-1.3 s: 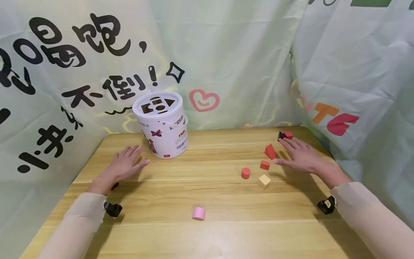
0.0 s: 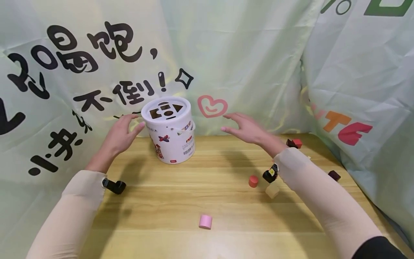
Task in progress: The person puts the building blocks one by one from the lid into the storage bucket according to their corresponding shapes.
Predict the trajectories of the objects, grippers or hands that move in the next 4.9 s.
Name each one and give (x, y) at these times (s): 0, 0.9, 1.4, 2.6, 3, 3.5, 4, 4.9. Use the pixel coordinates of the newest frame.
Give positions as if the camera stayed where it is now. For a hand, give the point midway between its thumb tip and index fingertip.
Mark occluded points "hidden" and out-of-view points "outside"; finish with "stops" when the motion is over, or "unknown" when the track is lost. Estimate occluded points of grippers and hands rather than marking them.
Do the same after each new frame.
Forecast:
white shape-sorter bucket with lid: (171, 132) (171, 132) (170, 132) (177, 141) (185, 144) (199, 148) (214, 152) (225, 160)
left hand: (143, 118) (147, 110) unknown
right hand: (226, 122) (193, 111) (186, 112) (196, 123) (205, 128) (222, 135) (238, 142) (252, 153)

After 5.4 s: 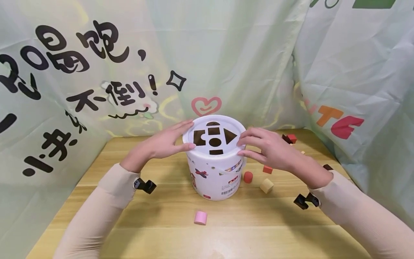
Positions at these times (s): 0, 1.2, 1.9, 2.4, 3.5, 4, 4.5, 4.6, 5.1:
pale yellow cube block: (267, 186) (267, 186) (267, 186) (267, 186) (264, 152) (250, 134) (225, 128) (221, 128) (213, 127)
right hand: (243, 153) (260, 158) (269, 181) (269, 187) (269, 151) (254, 133) (227, 126) (223, 126) (215, 125)

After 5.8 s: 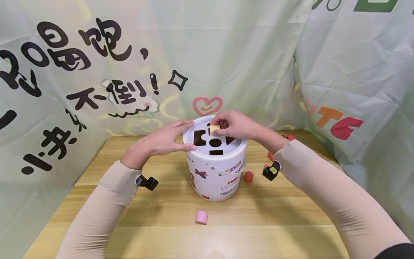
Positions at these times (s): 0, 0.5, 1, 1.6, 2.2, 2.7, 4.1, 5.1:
red cylinder block: (248, 176) (248, 176) (248, 176) (248, 176) (248, 176) (249, 177) (258, 165) (258, 139)
right hand: (216, 131) (217, 128) (235, 125) (256, 136) (258, 161) (255, 174) (261, 164) (259, 138)

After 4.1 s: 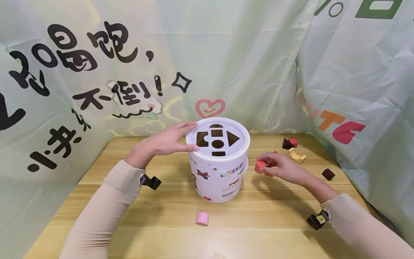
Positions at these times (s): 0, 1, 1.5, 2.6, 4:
red cylinder block: (260, 167) (260, 141) (240, 136) (218, 141) hidden
right hand: (263, 166) (261, 140) (241, 136) (219, 142) (254, 135)

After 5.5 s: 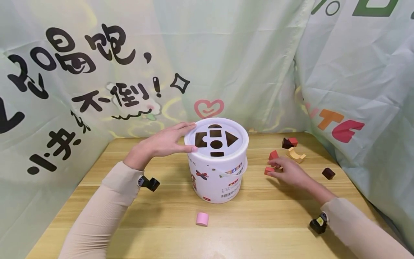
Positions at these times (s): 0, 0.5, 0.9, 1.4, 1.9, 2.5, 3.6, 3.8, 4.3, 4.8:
small red rectangular block: (269, 170) (269, 171) (271, 163) (269, 151) (262, 141) (244, 139) (216, 151) (216, 152) hidden hidden
right hand: (272, 169) (271, 171) (273, 164) (271, 151) (265, 142) (246, 139) (217, 151) (217, 152) (224, 146) (242, 140)

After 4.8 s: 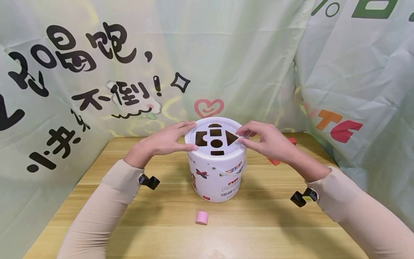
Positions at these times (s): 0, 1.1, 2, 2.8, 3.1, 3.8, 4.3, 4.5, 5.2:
red triangular block: (275, 162) (275, 162) (275, 162) (274, 158) (274, 159) (273, 154) (271, 147) (269, 145) (261, 135)
right hand: (242, 139) (273, 146) (278, 153) (278, 157) (278, 156) (275, 151) (273, 144) (271, 142) (261, 129)

